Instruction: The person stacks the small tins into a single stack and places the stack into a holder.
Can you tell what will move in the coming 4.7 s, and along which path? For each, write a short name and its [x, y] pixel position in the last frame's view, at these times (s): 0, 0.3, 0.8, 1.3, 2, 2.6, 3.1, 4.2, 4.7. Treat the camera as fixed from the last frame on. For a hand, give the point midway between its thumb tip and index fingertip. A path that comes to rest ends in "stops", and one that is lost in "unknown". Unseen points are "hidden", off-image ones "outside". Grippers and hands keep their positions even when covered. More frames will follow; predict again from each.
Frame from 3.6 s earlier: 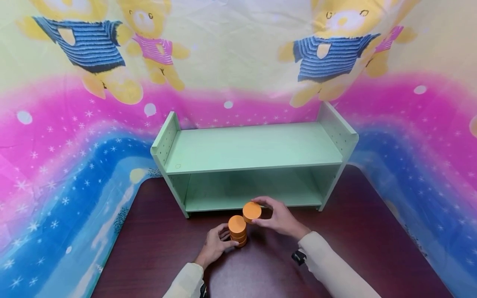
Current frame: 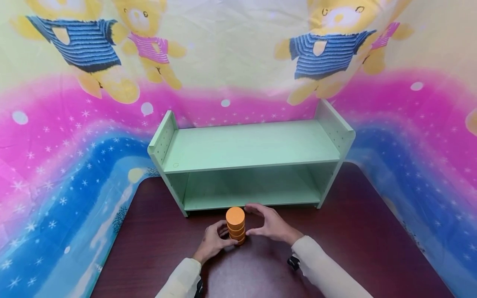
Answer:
right hand: [248, 220] [250, 225] [248, 230] [245, 232] [243, 232] [242, 232] [242, 232] [243, 230] [244, 229]

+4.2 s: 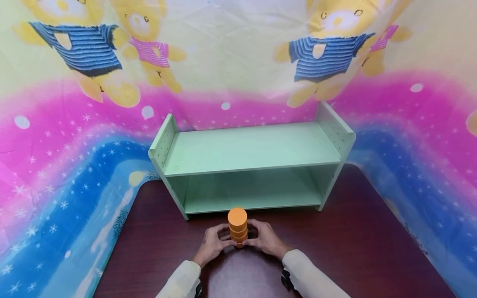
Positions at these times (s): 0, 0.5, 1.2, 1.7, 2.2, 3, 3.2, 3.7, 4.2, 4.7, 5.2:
small round orange tin: [238, 219] [239, 216] [243, 211] [246, 206] [248, 199] [250, 190] [251, 188] [251, 181] [250, 175] [250, 164] [250, 153]
stack of orange tins: [238, 235] [240, 233] [244, 229] [246, 225] [248, 219] [250, 212] [250, 209] [250, 204] [249, 198] [250, 189] [251, 179]
left hand: [238, 236] [239, 234] [242, 231] [245, 227] [246, 221] [247, 214] [247, 211] [247, 206] [247, 201] [248, 193] [249, 184]
right hand: [244, 234] [245, 232] [249, 229] [252, 225] [254, 219] [254, 213] [254, 210] [255, 205] [255, 200] [255, 191] [256, 181]

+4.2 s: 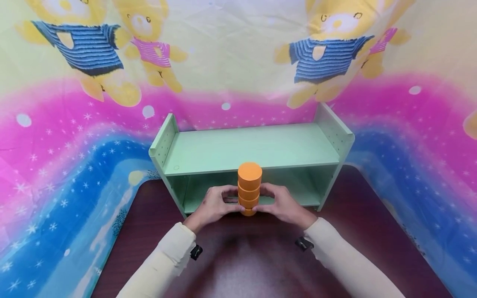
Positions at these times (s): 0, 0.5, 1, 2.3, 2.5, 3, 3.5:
small round orange tin: [250, 175] [250, 164] [250, 153] [250, 128] [250, 126] [249, 121] [249, 116]
stack of orange tins: [249, 198] [249, 189] [250, 179] [249, 157] [249, 155] [250, 149] [250, 145]
left hand: [246, 201] [247, 192] [248, 184] [248, 162] [248, 160] [249, 154] [248, 149]
right hand: [254, 200] [255, 191] [256, 181] [255, 159] [255, 157] [254, 151] [255, 148]

